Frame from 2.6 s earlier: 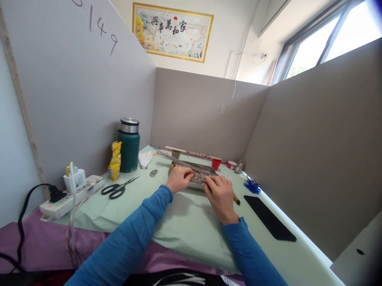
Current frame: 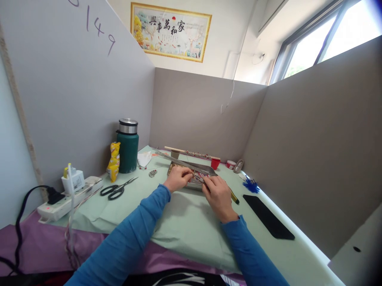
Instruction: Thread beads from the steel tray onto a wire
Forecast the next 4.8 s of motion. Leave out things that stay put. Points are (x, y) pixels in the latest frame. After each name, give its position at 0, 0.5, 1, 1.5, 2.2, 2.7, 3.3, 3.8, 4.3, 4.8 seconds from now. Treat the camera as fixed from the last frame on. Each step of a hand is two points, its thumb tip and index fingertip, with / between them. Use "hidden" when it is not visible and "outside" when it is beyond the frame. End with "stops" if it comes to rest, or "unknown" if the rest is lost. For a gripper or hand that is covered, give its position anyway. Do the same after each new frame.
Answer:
dark-handled needle-nose pliers: (202, 180) (202, 181) (202, 181) (202, 181) (202, 181) (218, 176) (206, 182) (205, 184) stops
right hand: (205, 183)/(203, 179) (206, 183)/(203, 178) (205, 183)/(203, 178) (205, 182)/(203, 178) (205, 183)/(203, 179) (217, 178)/(215, 173) (205, 183)/(201, 179) stops

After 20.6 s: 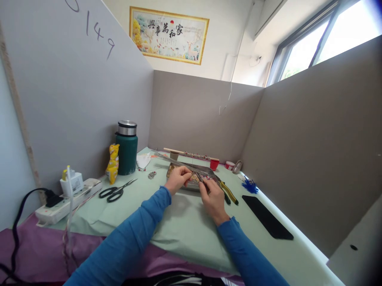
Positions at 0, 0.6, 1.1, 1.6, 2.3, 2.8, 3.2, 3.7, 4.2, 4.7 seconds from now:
dark-handled needle-nose pliers: (202, 180) (199, 192) (190, 208) stops
thin wire with bead: (192, 173) (176, 162) (191, 177) (199, 180) (198, 178) (199, 180) (200, 180) (198, 184) (197, 181) (200, 179)
left hand: (192, 174)/(190, 176) (177, 162)/(175, 162) (194, 173)/(192, 174) (201, 182)/(198, 184) (200, 176)/(198, 182) (201, 178)/(198, 183) (200, 178)/(199, 180) (201, 178)/(199, 182) (202, 180)/(198, 184) (203, 182)/(200, 186)
right hand: (202, 184)/(200, 182) (197, 191)/(195, 190) (195, 188)/(191, 183) (202, 180)/(200, 180) (201, 180)/(200, 179) (199, 181)/(199, 179) (204, 180)/(202, 179) (203, 180)/(202, 179) (198, 184)/(200, 180) (204, 179)/(203, 181)

